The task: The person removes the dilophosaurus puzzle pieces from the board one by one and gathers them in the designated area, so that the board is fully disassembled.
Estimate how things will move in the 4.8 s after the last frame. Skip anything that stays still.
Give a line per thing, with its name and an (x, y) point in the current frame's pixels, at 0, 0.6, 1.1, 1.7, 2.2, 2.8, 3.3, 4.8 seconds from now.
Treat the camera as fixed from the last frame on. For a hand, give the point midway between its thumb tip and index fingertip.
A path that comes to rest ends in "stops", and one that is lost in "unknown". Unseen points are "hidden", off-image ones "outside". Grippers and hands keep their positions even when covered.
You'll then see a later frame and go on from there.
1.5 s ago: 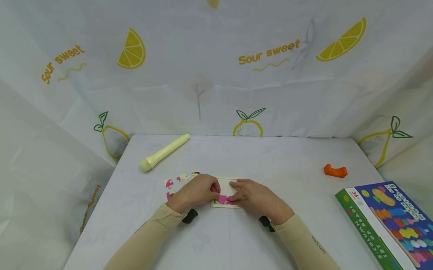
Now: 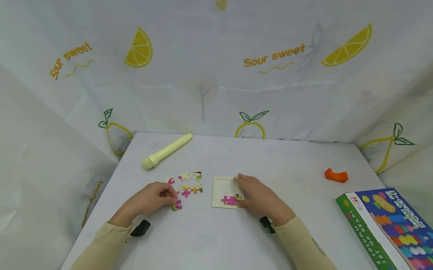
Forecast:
mostly pink puzzle piece: (229, 200) (229, 200) (229, 200) (232, 201) (233, 201) (232, 201) (232, 201) (191, 202)
left hand: (180, 202) (179, 202) (214, 194) (232, 203) (233, 203) (232, 202) (233, 202) (194, 202)

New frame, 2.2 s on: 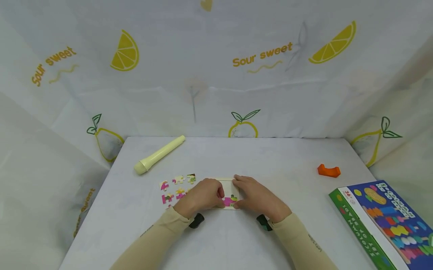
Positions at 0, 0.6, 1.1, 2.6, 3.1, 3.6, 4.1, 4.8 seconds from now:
mostly pink puzzle piece: (227, 202) (227, 202) (227, 202) (185, 205) (184, 208) (184, 208) hidden hidden
left hand: (228, 204) (227, 203) (227, 203) (188, 205) (186, 207) (196, 199) (232, 199) (238, 202)

